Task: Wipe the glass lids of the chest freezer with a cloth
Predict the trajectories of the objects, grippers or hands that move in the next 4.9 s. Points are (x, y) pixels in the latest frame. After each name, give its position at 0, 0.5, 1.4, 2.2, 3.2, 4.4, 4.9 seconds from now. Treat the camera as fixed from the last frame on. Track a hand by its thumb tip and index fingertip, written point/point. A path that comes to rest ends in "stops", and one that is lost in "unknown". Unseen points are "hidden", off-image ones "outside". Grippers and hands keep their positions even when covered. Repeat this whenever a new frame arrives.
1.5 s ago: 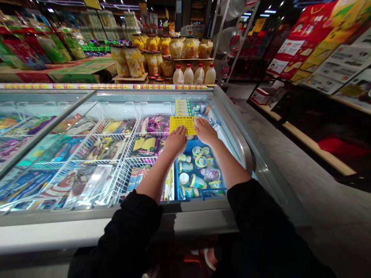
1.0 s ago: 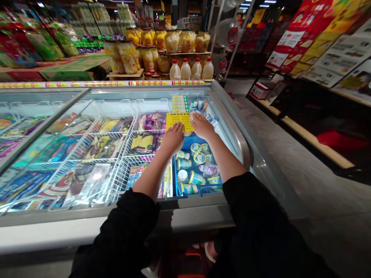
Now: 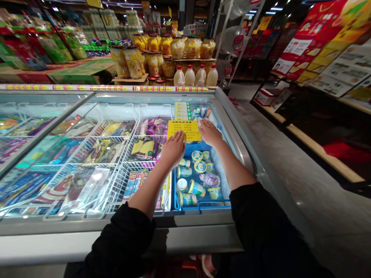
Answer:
white cloth: (201, 124) (198, 127) (198, 128) (200, 126) (198, 122) (198, 116) (196, 117)
left hand: (184, 142)/(185, 133) (183, 143)/(184, 133) (184, 143)/(185, 133) (191, 136)/(189, 127) (191, 136)/(189, 128) (190, 136)/(189, 128) (191, 122)/(190, 116)
right hand: (198, 128)/(199, 121) (198, 131)/(197, 124) (201, 132)/(197, 125) (200, 130)/(198, 124) (198, 127)/(194, 121) (198, 121)/(196, 115) (198, 122)/(193, 116)

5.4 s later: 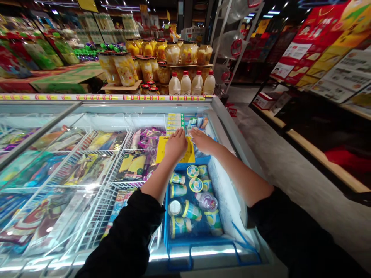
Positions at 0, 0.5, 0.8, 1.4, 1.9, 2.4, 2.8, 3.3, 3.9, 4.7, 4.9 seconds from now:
white cloth: (191, 132) (191, 122) (192, 123) (194, 120) (195, 123) (192, 124) (192, 125) (190, 121) (196, 116) (194, 115) (192, 114)
left hand: (184, 139)/(185, 130) (185, 139)/(185, 131) (185, 139)/(185, 131) (184, 125)/(183, 118) stops
right hand: (192, 138)/(188, 130) (193, 128)/(191, 121) (191, 129)/(189, 122) (192, 125)/(195, 117) (194, 128)/(195, 121) (195, 128)/(194, 120) (194, 126)/(193, 120) (193, 125)/(188, 120) (196, 122)/(194, 115) (193, 117)/(194, 115) (191, 118)/(191, 114)

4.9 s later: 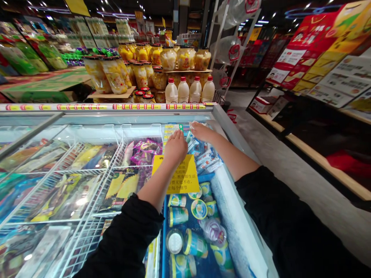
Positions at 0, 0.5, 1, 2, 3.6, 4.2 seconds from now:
white cloth: (192, 125) (191, 124) (189, 123) (194, 117) hidden (187, 115)

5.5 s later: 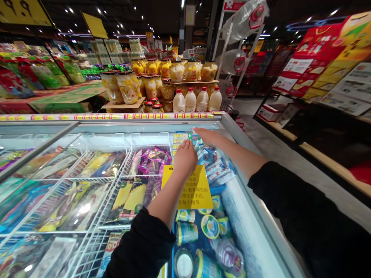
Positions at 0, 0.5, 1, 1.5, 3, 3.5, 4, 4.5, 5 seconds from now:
white cloth: (194, 130) (190, 134) (190, 134) (195, 133) (196, 135) (196, 137) (195, 144) (195, 145) (195, 155)
left hand: (194, 151)/(192, 141) (193, 150)/(192, 141) (195, 150)/(191, 141) (194, 150)/(192, 141) (190, 163)/(189, 152) (188, 167)/(188, 155) (188, 165)/(189, 154) (187, 165)/(189, 155) (186, 165)/(190, 157)
right hand: (200, 137)/(191, 130) (195, 136)/(187, 133) (193, 137)/(186, 133) (196, 134)/(190, 132) (196, 139)/(188, 134) (194, 142)/(189, 137) (194, 148)/(188, 141) (197, 151)/(188, 145) (202, 160)/(190, 152)

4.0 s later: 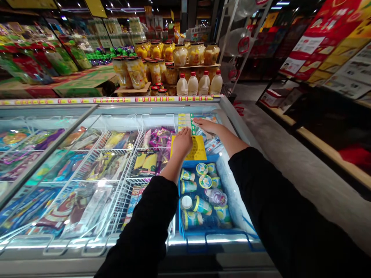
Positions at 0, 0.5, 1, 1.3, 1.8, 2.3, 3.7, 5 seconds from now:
white cloth: (195, 122) (195, 123) (195, 131) (198, 129) (198, 132) (200, 135) (202, 150) (209, 162)
left hand: (190, 136)/(190, 129) (189, 136)/(191, 129) (188, 136)/(191, 131) (189, 143)/(191, 135) (189, 158)/(189, 148) (189, 158)/(189, 148) (189, 157)/(189, 147) (187, 180)/(189, 165)
right hand: (195, 125)/(190, 120) (197, 127)/(190, 123) (201, 134)/(191, 128) (203, 136)/(194, 128) (201, 137)/(193, 130) (204, 142)/(195, 134) (208, 159)/(197, 148) (214, 170)/(202, 157)

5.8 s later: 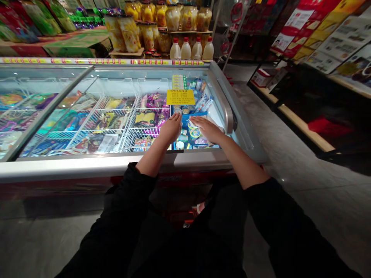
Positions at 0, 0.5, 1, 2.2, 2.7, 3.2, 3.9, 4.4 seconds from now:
white cloth: (192, 121) (194, 125) (196, 127) (194, 132) (195, 134) (203, 138) (207, 145) (237, 153)
left hand: (181, 123)/(182, 114) (181, 124)/(182, 115) (180, 139)/(182, 128) stops
right hand: (198, 126)/(186, 118) (201, 130)/(189, 123) (200, 132)/(189, 126) (201, 138)/(189, 134) (201, 140)/(191, 137) (205, 140)/(199, 138) (204, 143)/(198, 144) (207, 163)/(201, 154)

